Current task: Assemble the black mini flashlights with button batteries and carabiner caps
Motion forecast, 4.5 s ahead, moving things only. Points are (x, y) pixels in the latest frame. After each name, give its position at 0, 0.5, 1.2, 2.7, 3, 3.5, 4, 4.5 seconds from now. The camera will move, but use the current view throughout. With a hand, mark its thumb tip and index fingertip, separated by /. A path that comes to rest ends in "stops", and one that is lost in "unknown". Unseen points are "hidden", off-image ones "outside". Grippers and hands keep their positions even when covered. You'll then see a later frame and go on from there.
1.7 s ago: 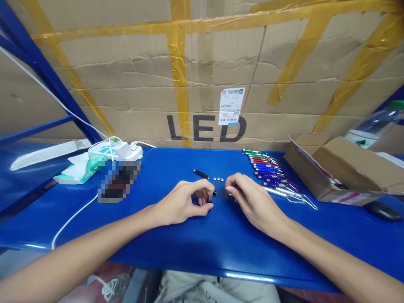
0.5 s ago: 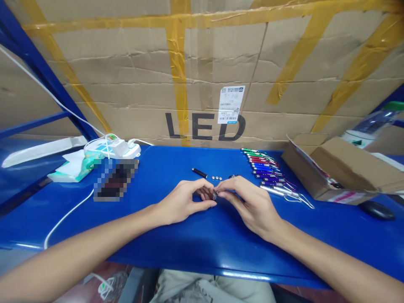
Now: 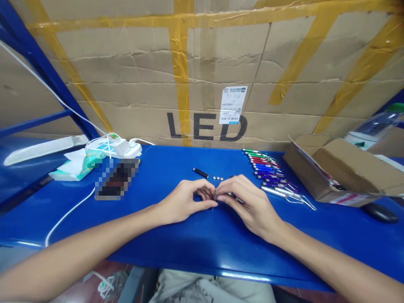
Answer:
black mini flashlight body: (211, 193) (212, 191) (207, 184) (210, 187) (211, 190) (213, 199) (203, 195) (201, 191)
silver flashlight end cap: hidden hidden hidden (224, 183) (221, 189) (221, 198) (215, 196) (216, 191)
left hand: (218, 205)/(217, 197) (216, 198)/(217, 192) (211, 190)/(211, 180) (210, 186)/(217, 186) (214, 189)/(219, 191) (218, 198)/(213, 206) (213, 200)/(214, 195) (213, 193)/(215, 189)
right hand: (221, 196)/(217, 199) (226, 189)/(224, 190) (234, 196)/(239, 200) (227, 184)/(225, 183) (226, 189)/(222, 190) (231, 202)/(218, 204) (220, 195)/(222, 200) (218, 190)/(221, 192)

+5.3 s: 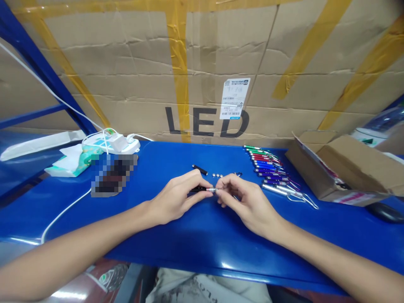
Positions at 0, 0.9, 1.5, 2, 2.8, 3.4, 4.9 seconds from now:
black mini flashlight body: (201, 189) (203, 191) (208, 192) (201, 188) (209, 193) (201, 190) (201, 188)
right hand: (216, 190)/(218, 194) (222, 197)/(215, 199) (213, 191)/(218, 198) (221, 193)/(216, 195) (213, 193)/(217, 199) (216, 190)/(216, 192) (228, 175)/(229, 182)

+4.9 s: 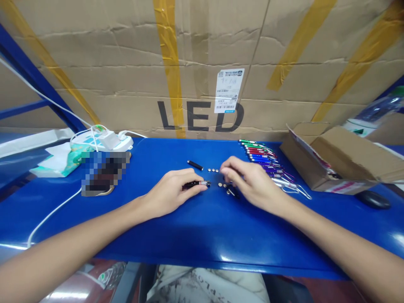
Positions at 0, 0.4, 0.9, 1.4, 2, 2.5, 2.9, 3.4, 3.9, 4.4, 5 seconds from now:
black mini flashlight body: (196, 183) (193, 181) (191, 179) (194, 182) (196, 186) (197, 185) (196, 186) (198, 187) (198, 185) (198, 182) (194, 174)
silver flashlight end cap: (207, 183) (202, 179) (202, 176) (205, 181) (207, 185) (207, 186) (207, 187) (208, 187) (208, 186) (207, 182) (204, 175)
black carabiner clip: (231, 192) (230, 191) (229, 190) (218, 183) (214, 181) (213, 185) (213, 187) (213, 185) (214, 181) (212, 180) (214, 177)
left hand: (205, 187)/(206, 185) (204, 181)/(204, 177) (203, 178)/(202, 177) (205, 184)/(205, 180) (207, 190)/(204, 183) (208, 191)/(204, 184) (207, 191)/(205, 184) (207, 191)/(205, 186) (206, 190)/(206, 184) (205, 185)/(206, 180) (204, 178)/(203, 175)
right hand: (223, 169)/(224, 176) (229, 197)/(232, 192) (236, 192)/(239, 196) (222, 187)/(216, 179) (217, 187)/(205, 183) (214, 187)/(204, 184) (214, 194)/(203, 188) (217, 190)/(204, 184) (216, 187)/(206, 180) (214, 183)/(207, 185) (221, 179)/(210, 180)

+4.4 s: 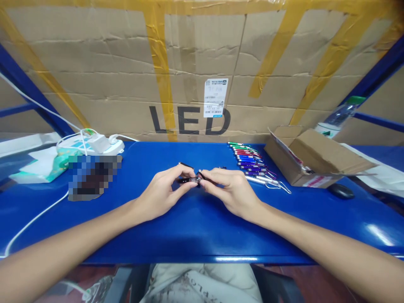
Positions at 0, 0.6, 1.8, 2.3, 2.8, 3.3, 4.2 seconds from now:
black mini flashlight body: (187, 180) (184, 174) (186, 174) (187, 175) (187, 174) (190, 176) (197, 200)
silver flashlight end cap: (196, 180) (194, 174) (197, 172) (199, 182) (199, 181) (200, 178) (208, 200)
black carabiner clip: (200, 177) (202, 174) (207, 172) (208, 174) (209, 177) (210, 180) (219, 201)
left hand: (195, 183)/(195, 178) (193, 176)/(193, 174) (190, 177)/(189, 172) (192, 178)/(190, 175) (190, 176)/(191, 171) (192, 180)/(190, 173) (189, 179)/(194, 176)
right hand: (202, 181)/(196, 183) (208, 177)/(199, 178) (212, 167)/(218, 180) (205, 183)/(209, 193) (206, 181)/(209, 191) (202, 186)/(199, 180) (207, 203)/(211, 205)

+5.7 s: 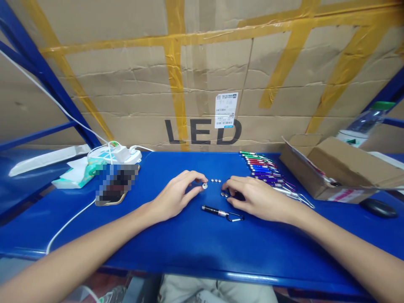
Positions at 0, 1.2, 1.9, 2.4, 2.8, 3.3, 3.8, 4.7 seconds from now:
black mini flashlight body: (203, 185) (202, 183) (202, 183) (205, 184) (209, 191) (210, 194) (211, 196) (209, 191)
silver button battery: (223, 194) (225, 184) (224, 183) (222, 183) (216, 189) (216, 194) (214, 198) hidden
silver button battery: (226, 195) (226, 195) (226, 195) (226, 195) (226, 195) (226, 195) (226, 195) (220, 188)
left hand: (202, 187)/(207, 183) (203, 187)/(207, 184) (202, 188)/(206, 183) (204, 190)/(207, 185) (209, 196)/(210, 191) (208, 198)/(214, 193) (209, 200)/(216, 195) (207, 195)/(211, 188)
right hand: (229, 197)/(223, 194) (224, 188)/(226, 188) (225, 183)/(225, 187) (225, 181)/(222, 185) (220, 192)/(216, 190) (219, 196)/(216, 196) (220, 200)/(218, 196) (223, 188)/(223, 190)

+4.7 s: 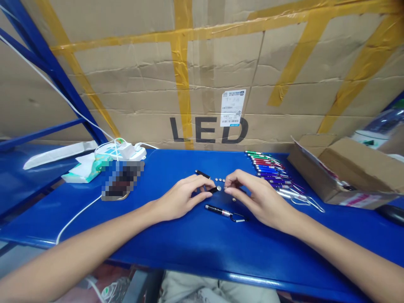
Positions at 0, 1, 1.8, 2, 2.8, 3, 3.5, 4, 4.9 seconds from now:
black mini flashlight body: (213, 190) (211, 186) (209, 184) (209, 185) (213, 195) (214, 194) (210, 183) stops
silver button battery: (234, 199) hidden (229, 202) (229, 202) (219, 196) (219, 194) hidden hidden hidden
left hand: (211, 194)/(216, 188) (208, 190)/(214, 185) (208, 189)/(213, 185) (208, 189)/(214, 185) (212, 200)/(219, 195) (212, 200)/(218, 195) (209, 189)/(214, 178) stops
right hand: (228, 188)/(228, 190) (230, 192)/(232, 194) (227, 201)/(239, 206) (226, 200)/(239, 205) (225, 200)/(218, 201) (225, 199)/(217, 200) (232, 182)/(229, 183) (241, 179)/(243, 184) (229, 183)/(231, 185)

